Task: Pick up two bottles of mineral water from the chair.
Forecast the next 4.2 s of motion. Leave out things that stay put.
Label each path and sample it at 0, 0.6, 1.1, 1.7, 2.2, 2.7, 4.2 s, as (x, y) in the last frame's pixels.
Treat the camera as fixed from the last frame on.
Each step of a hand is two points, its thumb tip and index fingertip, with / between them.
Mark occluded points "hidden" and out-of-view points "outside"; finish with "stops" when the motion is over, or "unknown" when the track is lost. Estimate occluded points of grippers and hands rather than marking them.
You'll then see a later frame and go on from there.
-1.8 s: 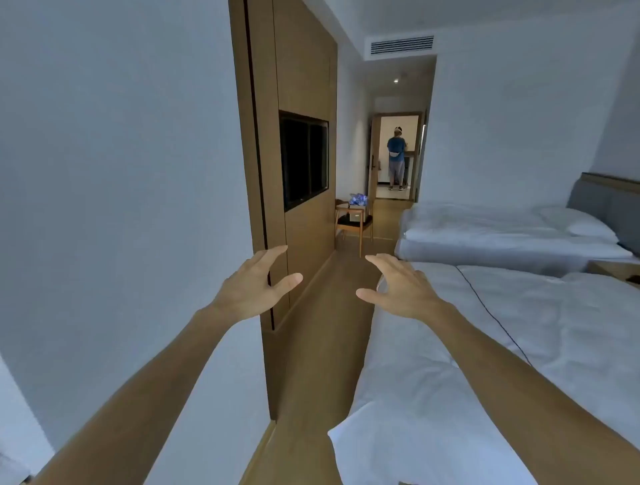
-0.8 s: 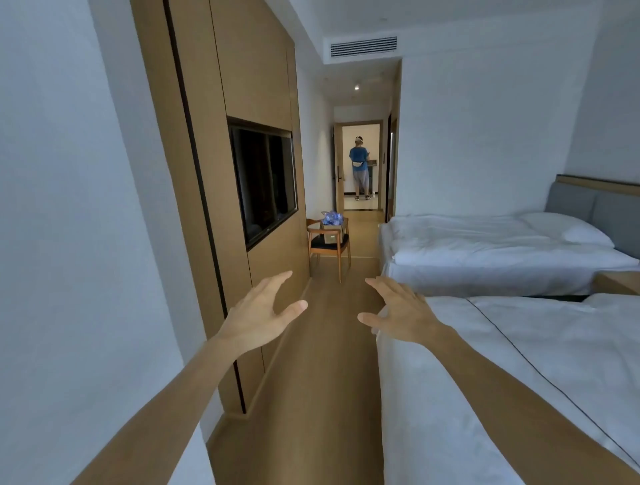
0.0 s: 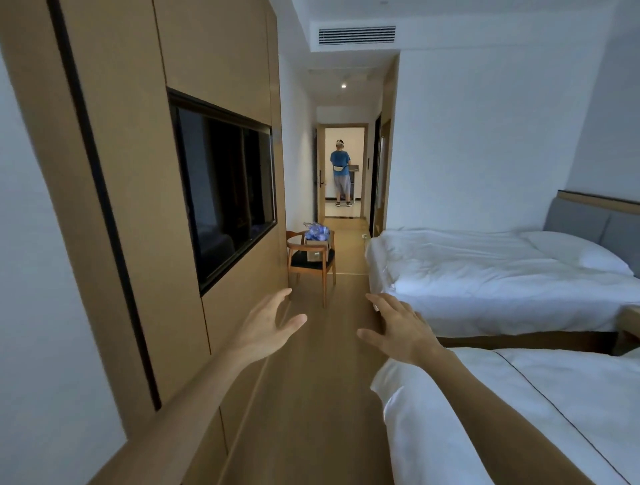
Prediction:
left hand: (306, 313)/(291, 283) (321, 236)/(312, 222) (313, 221)/(307, 211) (318, 209)/(315, 203) (323, 205)/(320, 201) (323, 206)/(320, 203) (321, 225)/(318, 226)
right hand: (357, 328)/(368, 291) (351, 251)/(357, 235) (334, 235)/(338, 222) (333, 219)/(338, 210) (337, 214)/(340, 207) (336, 211)/(338, 206) (322, 218)/(320, 219)

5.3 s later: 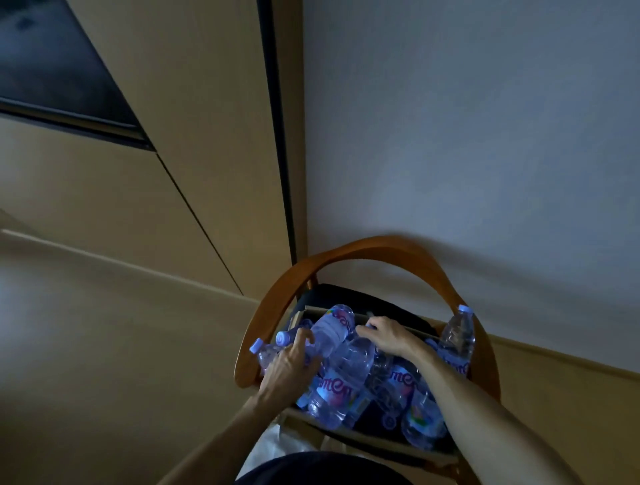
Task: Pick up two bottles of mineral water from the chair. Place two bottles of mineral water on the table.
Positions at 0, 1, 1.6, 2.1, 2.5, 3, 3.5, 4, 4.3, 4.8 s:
clear water bottle with purple cap: (328, 331) (197, 299) outside outside outside outside outside outside outside outside
clear water bottle with purple cap: (341, 378) (267, 308) outside outside outside outside outside outside outside outside
left hand: (318, 357)/(314, 342) (185, 274)/(182, 266) outside outside outside outside outside outside outside outside
right hand: (355, 329)/(372, 339) (274, 261)/(295, 264) outside outside outside outside outside outside outside outside

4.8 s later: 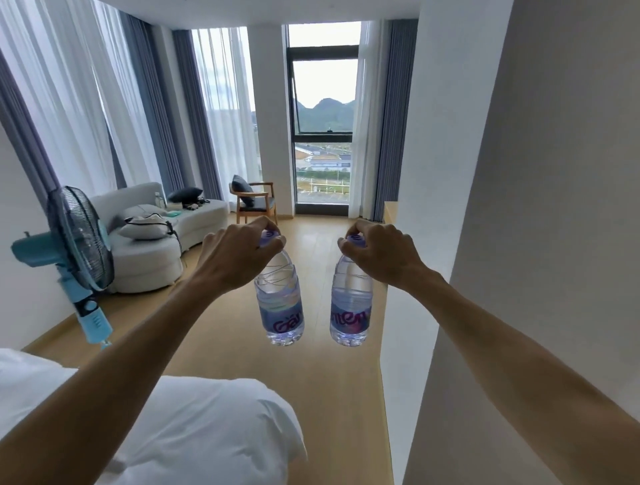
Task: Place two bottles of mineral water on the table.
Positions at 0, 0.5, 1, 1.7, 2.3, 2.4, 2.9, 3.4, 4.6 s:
clear water bottle with purple cap: (278, 293) (287, 222) (299, 192) (318, 176) (340, 167) (345, 166) (372, 159) (402, 161) (430, 183)
clear water bottle with purple cap: (351, 295) (325, 225) (331, 192) (341, 177) (357, 171) (360, 170) (384, 163) (411, 164) (432, 185)
left hand: (285, 233)/(273, 231) (291, 184)/(285, 184) (301, 165)/(298, 167) (320, 156)/(318, 157) (342, 153)/(341, 155) (346, 153)/(345, 155) (375, 151)/(375, 152) (407, 156)/(408, 157) (438, 184)/(440, 186)
right hand: (340, 238)/(350, 237) (321, 190)/(326, 191) (326, 167)/(331, 168) (338, 160)/(342, 161) (356, 158)/(359, 160) (360, 158)/(363, 160) (388, 156)/(390, 158) (418, 160)/(420, 162) (439, 187)/(441, 189)

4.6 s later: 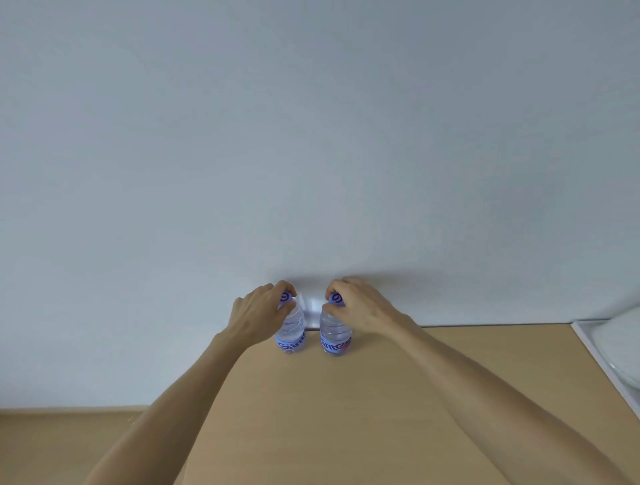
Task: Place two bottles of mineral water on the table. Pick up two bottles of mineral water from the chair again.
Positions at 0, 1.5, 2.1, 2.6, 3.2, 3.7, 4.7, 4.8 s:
clear water bottle with purple cap: (289, 325) (261, 350) hidden hidden hidden hidden hidden hidden
clear water bottle with purple cap: (336, 327) (290, 339) hidden hidden hidden hidden hidden hidden
left hand: (290, 296)/(291, 292) (302, 287)/(307, 286) outside unknown
right hand: (328, 304)/(331, 299) (342, 305)/(346, 295) outside unknown

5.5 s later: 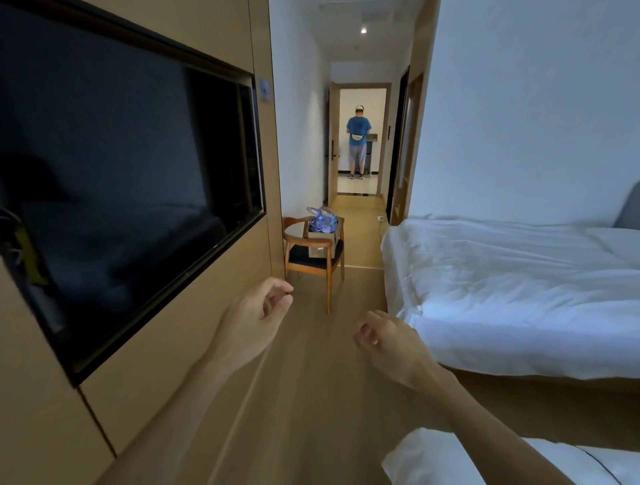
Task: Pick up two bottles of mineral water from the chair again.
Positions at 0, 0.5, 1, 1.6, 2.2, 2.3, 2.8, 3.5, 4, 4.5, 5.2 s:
clear water bottle with purple cap: hidden hidden hidden hidden (316, 231) (316, 231) (316, 231) (316, 231) (316, 230) (316, 235) (310, 218)
clear water bottle with purple cap: hidden hidden hidden (327, 227) (327, 227) (327, 227) (328, 225) (328, 228) (329, 222) (332, 219) (331, 213)
left hand: (290, 299)/(294, 291) (294, 222)/(296, 219) (313, 197)/(315, 194) (315, 189)/(315, 188) (315, 193)/(316, 193) (315, 195)/(316, 196) (313, 201)/(314, 202) (310, 202)/(310, 203) (319, 217)/(319, 219) (322, 223)/(321, 225) (313, 199)/(312, 199)
right hand: (357, 335)/(355, 334) (333, 247)/(334, 249) (339, 212)/(340, 214) (335, 201)/(336, 202) (332, 207)/(333, 208) (331, 209)/(331, 212) (325, 218)/(325, 219) (321, 222)/(319, 222) (328, 208)/(329, 208) (330, 206)/(332, 205) (329, 198)/(331, 199)

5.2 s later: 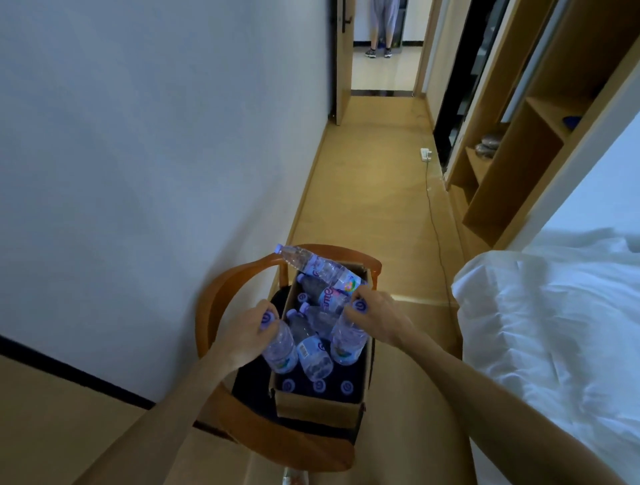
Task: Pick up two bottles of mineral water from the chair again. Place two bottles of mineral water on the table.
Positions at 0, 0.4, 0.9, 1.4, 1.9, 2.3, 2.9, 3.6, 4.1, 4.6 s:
clear water bottle with purple cap: (279, 343) (293, 266) (396, 162) outside hidden hidden hidden hidden hidden hidden
clear water bottle with purple cap: (350, 335) (377, 265) (527, 186) outside hidden hidden hidden hidden hidden hidden
left hand: (277, 320)/(276, 323) (295, 232)/(295, 235) (441, 71)/(430, 81) outside unknown
right hand: (346, 309)/(355, 307) (379, 225)/(388, 224) (576, 93)/(592, 105) unknown

